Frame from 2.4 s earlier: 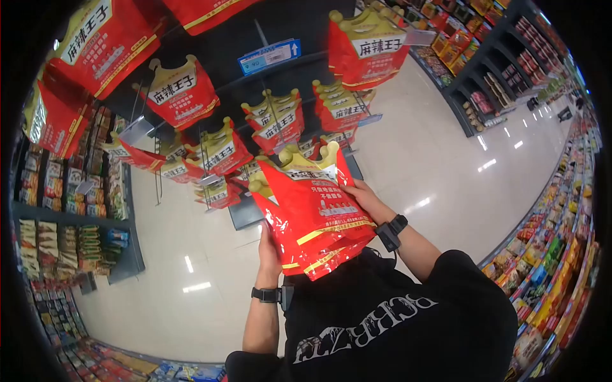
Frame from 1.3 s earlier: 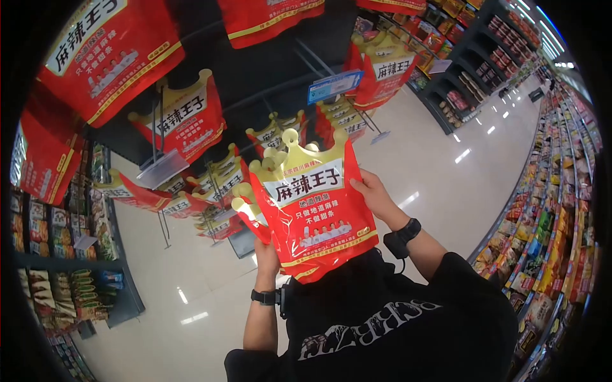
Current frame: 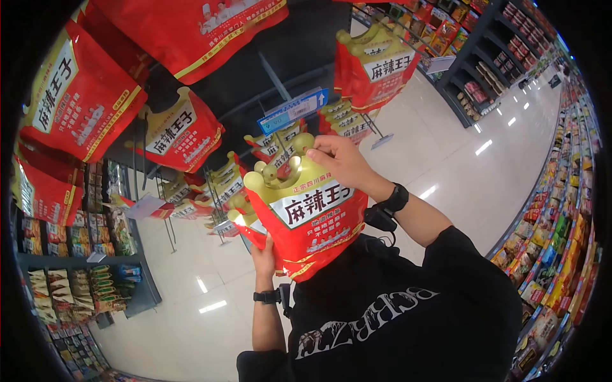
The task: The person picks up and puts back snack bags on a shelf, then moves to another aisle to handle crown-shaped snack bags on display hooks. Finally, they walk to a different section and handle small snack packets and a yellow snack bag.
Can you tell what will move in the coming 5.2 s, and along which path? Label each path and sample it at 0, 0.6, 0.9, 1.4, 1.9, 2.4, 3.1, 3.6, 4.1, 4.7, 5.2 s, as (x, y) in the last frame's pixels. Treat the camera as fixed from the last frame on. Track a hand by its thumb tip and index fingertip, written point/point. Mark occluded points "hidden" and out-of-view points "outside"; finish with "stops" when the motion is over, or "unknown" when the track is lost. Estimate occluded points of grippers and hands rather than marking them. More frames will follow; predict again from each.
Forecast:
red crown-shaped snack bag: (308, 215) (306, 152) (296, 142) (293, 138) (287, 138) (290, 137) (279, 122) (278, 120) (261, 91) (258, 86) (261, 83)
red crown-shaped snack bag: hidden (267, 237) (264, 233) (260, 226) (258, 227) (261, 228) (259, 226) (259, 227) (260, 233) (277, 218) (303, 217)
left hand: (271, 236)/(270, 231) (241, 258)/(242, 254) (238, 254)/(237, 250) (234, 246)/(234, 241) (234, 247)/(232, 242) (238, 248)/(236, 242) (232, 241)/(229, 238) (233, 244)/(228, 240) (235, 251)/(228, 245) (250, 237)/(248, 233) (277, 227)/(278, 228)
right hand: (309, 153)/(315, 160) (300, 112)/(295, 104) (300, 106)/(292, 101) (293, 106)/(302, 107) (293, 100)/(305, 103) (297, 106)/(306, 105) (291, 107)/(308, 106) (290, 97)/(305, 98) (268, 56)/(273, 60) (288, 93)/(281, 79) (282, 173)/(283, 163)

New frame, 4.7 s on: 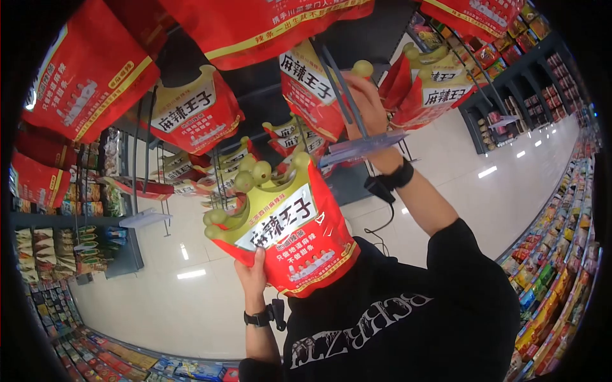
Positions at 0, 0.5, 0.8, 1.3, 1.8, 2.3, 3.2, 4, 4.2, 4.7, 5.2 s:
red crown-shaped snack bag: (292, 232) (320, 237) (317, 241) (318, 246) (328, 243) (364, 190) (336, 176) (311, 128) (305, 92) (302, 90) (311, 84)
red crown-shaped snack bag: hidden hidden hidden hidden hidden (290, 242) (270, 239) (271, 239) (272, 243) (270, 241) (308, 231)
left hand: (260, 249)/(258, 242) (290, 242)/(290, 241) (290, 246)/(290, 245) (289, 249)/(291, 249) (291, 250)/(296, 250) (260, 253)/(266, 254) (243, 253)/(249, 253) (243, 256)/(250, 255) (245, 259)/(250, 258) (244, 261)/(249, 259) (279, 236)/(282, 235)
right hand: (342, 104)/(339, 85) (312, 192)/(315, 181) (307, 198)/(311, 183) (310, 207)/(319, 204) (344, 199)/(345, 198) (391, 141)/(392, 140) (356, 131)/(361, 124) (335, 64)/(337, 71) (326, 45)/(326, 47) (324, 39)/(324, 36) (320, 186)/(322, 179)

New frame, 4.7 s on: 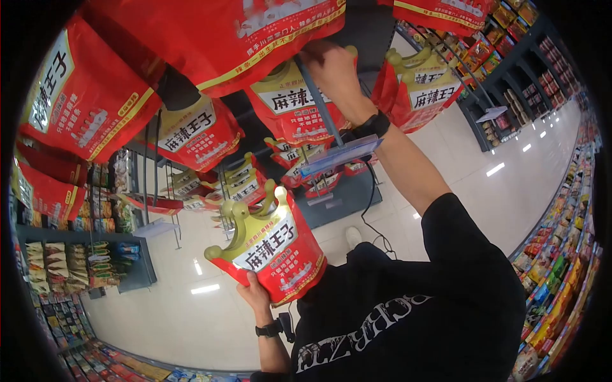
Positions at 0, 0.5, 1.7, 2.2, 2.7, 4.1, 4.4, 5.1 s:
red crown-shaped snack bag: (274, 250) (306, 236) (394, 192) (415, 193) (410, 220) (328, 185) (327, 185) (306, 133)
red crown-shaped snack bag: hidden hidden (294, 225) (298, 224) (295, 228) (274, 234) (274, 230) (274, 228)
left hand: (249, 269)/(255, 267) (281, 244)/(285, 243) (274, 244)/(283, 246) (280, 243)/(285, 242) (279, 248)/(284, 247) (267, 255)/(266, 253) (267, 252)/(266, 250) (268, 250)/(266, 248)
right hand: (305, 56)/(305, 53) (314, 195)/(316, 188) (436, 128)/(429, 128) (434, 129)/(427, 122) (428, 151)/(419, 148) (336, 144)/(338, 142) (335, 133)/(335, 134) (311, 76)/(317, 82)

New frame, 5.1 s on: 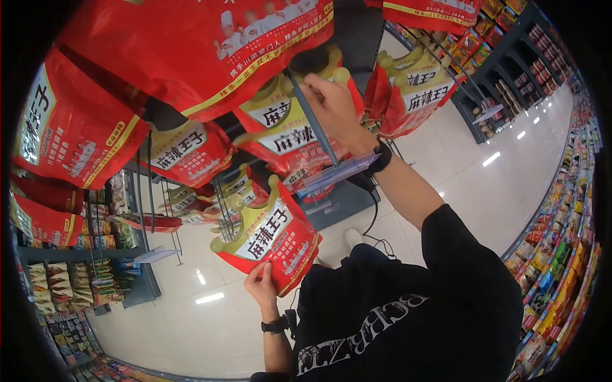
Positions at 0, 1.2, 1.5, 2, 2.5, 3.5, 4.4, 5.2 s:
red crown-shaped snack bag: (298, 145) (295, 117) (295, 117) (295, 117) (295, 117) (295, 117) (295, 117) hidden
red crown-shaped snack bag: (274, 241) (329, 242) (328, 250) (320, 253) (332, 217) (324, 187) (319, 171) (308, 142)
left hand: (269, 263)/(267, 261) (309, 265)/(310, 262) (305, 271)/(306, 268) (298, 274)/(300, 271) (315, 205)/(307, 199) (313, 168)/(315, 165) (307, 141)/(304, 148) (283, 92)/(279, 97)
right hand: (300, 89)/(306, 94) (331, 200)/(338, 195) (328, 210)/(331, 208) (323, 210)/(326, 208) (332, 193)/(333, 190) (330, 163)/(331, 155) (322, 135)/(331, 140) (300, 85)/(305, 88)

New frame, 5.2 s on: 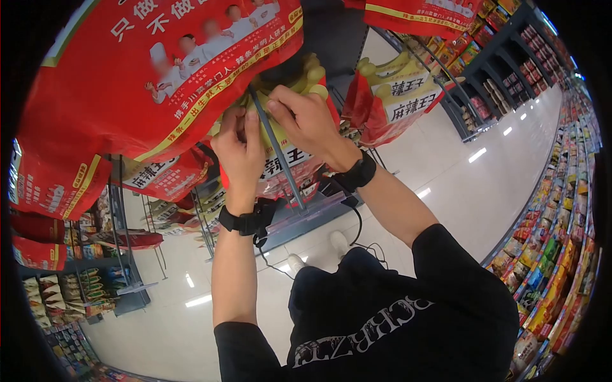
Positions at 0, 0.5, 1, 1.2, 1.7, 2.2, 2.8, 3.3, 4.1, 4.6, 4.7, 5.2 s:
red crown-shaped snack bag: (283, 160) (278, 146) (270, 143) stops
red crown-shaped snack bag: (164, 176) (164, 176) (164, 176) (164, 176) (165, 177) (173, 246) (197, 304) (305, 328) (347, 337) (311, 261) (309, 248) (304, 220)
left hand: (251, 112)/(247, 116) (240, 101)/(232, 89) (198, 248)/(186, 238) (159, 243)/(147, 231) (123, 189)/(121, 186) (130, 249)/(129, 245) (152, 308)/(146, 299) (276, 351)/(267, 343) (346, 340)/(341, 336) (303, 239)/(301, 238) (300, 226)/(298, 225) (283, 190)/(283, 194)
right hand: (269, 104)/(275, 107) (263, 93)/(265, 87) (283, 211)/(275, 199) (214, 230)/(207, 209) (175, 144)/(180, 136) (180, 217)/(189, 220) (213, 309)/(222, 300) (349, 315)/(344, 313) (362, 343)/(363, 334) (319, 239)/(320, 235) (318, 225)/(319, 222) (306, 183)/(310, 181)

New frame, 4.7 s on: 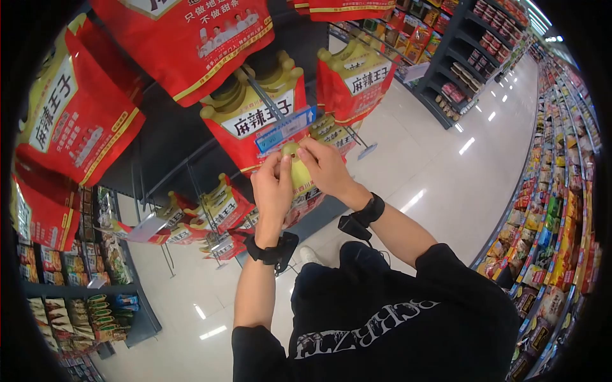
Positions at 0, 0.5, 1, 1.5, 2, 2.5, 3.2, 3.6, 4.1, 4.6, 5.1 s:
red crown-shaped snack bag: (300, 189) (291, 157) (286, 154) (270, 132) (269, 120) (264, 133) stops
red crown-shaped snack bag: (136, 232) (136, 232) (136, 232) (136, 232) (136, 232) (136, 232) (136, 232) (136, 232) (132, 225) (135, 267) (168, 295)
left hand: (287, 156)/(287, 161) (272, 126)/(272, 130) (264, 117)/(263, 127) (249, 93)/(245, 99) (234, 104)/(228, 94) (257, 233)/(255, 231) (195, 319)/(193, 311) (100, 277)/(95, 267) (96, 235)/(94, 227) (101, 274)/(99, 270) (142, 313)/(141, 310)
right hand: (301, 151)/(302, 152) (287, 117)/(289, 118) (277, 109)/(283, 112) (261, 85)/(265, 87) (278, 85)/(279, 80) (346, 185)/(344, 182) (249, 264)/(239, 244) (117, 265)/(107, 255) (94, 236)/(99, 236) (104, 278)/(101, 275) (142, 315)/(147, 312)

